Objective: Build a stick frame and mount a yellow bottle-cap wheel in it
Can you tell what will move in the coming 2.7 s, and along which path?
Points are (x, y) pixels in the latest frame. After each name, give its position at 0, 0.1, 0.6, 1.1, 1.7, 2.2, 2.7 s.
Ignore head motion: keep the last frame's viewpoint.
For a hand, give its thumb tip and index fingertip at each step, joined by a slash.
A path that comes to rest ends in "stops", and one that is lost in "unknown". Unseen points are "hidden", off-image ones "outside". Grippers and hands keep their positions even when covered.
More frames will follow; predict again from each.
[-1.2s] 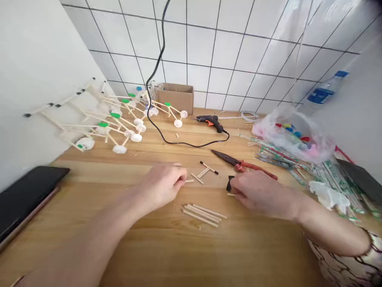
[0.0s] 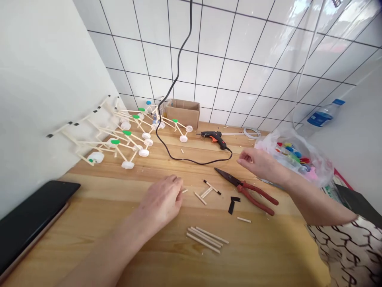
black hot glue gun: (215, 137) (215, 137) (214, 135) (229, 103) hidden (250, 176) (233, 185)
left hand: (176, 191)/(180, 195) (177, 191)/(181, 195) (185, 199)/(185, 200) (190, 196)/(194, 187) (210, 188)/(209, 190) (185, 209)/(189, 217) (198, 205)/(192, 201)
right hand: (239, 162)/(242, 167) (236, 153)/(238, 157) (216, 141)/(218, 140) (234, 120)/(234, 120) (257, 88)/(258, 118) (249, 191)/(246, 184) (236, 199)/(236, 201)

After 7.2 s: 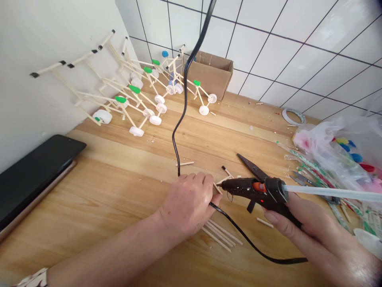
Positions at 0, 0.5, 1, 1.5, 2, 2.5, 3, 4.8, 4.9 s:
black hot glue gun: (263, 192) (263, 192) (265, 192) (264, 193) (265, 192) (268, 190) (279, 177) hidden (241, 108)
left hand: (214, 193)/(208, 190) (213, 193)/(208, 190) (213, 193)/(208, 190) (214, 192)/(208, 190) (213, 193)/(208, 190) (214, 193)/(208, 190) (216, 193)/(208, 190) (173, 149)/(179, 151) (172, 150)/(180, 151)
right hand: (266, 216)/(266, 210) (265, 215)/(270, 214) (268, 213)/(271, 211) (267, 215)/(269, 210) (268, 213)/(269, 209) (269, 212)/(271, 210) (278, 199)/(275, 200) unknown

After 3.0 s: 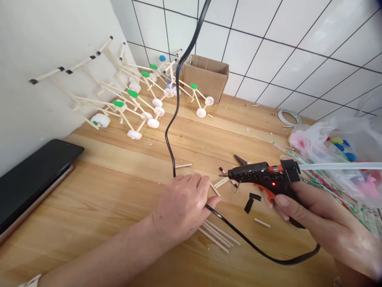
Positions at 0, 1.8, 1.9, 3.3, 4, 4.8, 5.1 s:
black hot glue gun: (273, 177) hidden (237, 110) (243, 119) stops
wooden stick: hidden (191, 178) (191, 178) (192, 182) (199, 192) (202, 192) (202, 192)
left hand: (213, 195)/(206, 191) (170, 152)/(177, 153) (170, 152)/(177, 153) (182, 181)/(182, 189) (187, 189)/(188, 198) stops

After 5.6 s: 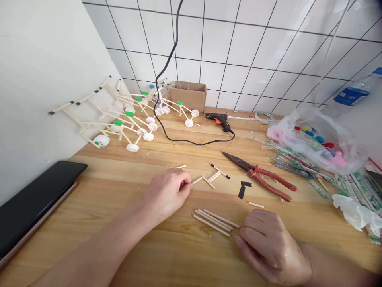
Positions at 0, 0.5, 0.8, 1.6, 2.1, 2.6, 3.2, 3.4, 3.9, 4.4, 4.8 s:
wooden stick: (180, 167) (180, 167) (180, 167) (179, 167) (173, 161) (206, 188) (226, 229) (203, 186) (206, 193) stops
left hand: (186, 184)/(187, 191) (186, 183)/(187, 191) (187, 181)/(187, 188) (171, 169)/(173, 171) (163, 165)/(165, 170) (197, 186)/(204, 193) (208, 221)/(217, 234) (193, 188)/(198, 195) (195, 193)/(197, 203) stops
right hand: (240, 235)/(245, 253) (240, 235)/(246, 253) (240, 234)/(245, 252) (241, 236)/(247, 254) (241, 234)/(247, 254) (241, 231)/(241, 244) (245, 243)/(246, 256) (250, 252)/(256, 272) (236, 278)/(255, 284) (233, 271)/(249, 280) (233, 271)/(249, 281)

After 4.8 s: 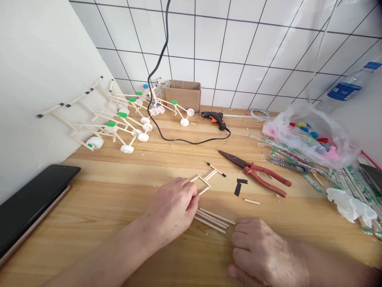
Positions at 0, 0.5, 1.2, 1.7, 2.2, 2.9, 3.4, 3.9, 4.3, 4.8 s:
left hand: (193, 194)/(192, 204) (194, 193)/(193, 202) (192, 192)/(193, 202) (193, 193)/(192, 202) (192, 193)/(193, 203) (193, 194)/(193, 203) (189, 188)/(190, 196) (175, 184)/(179, 188) stops

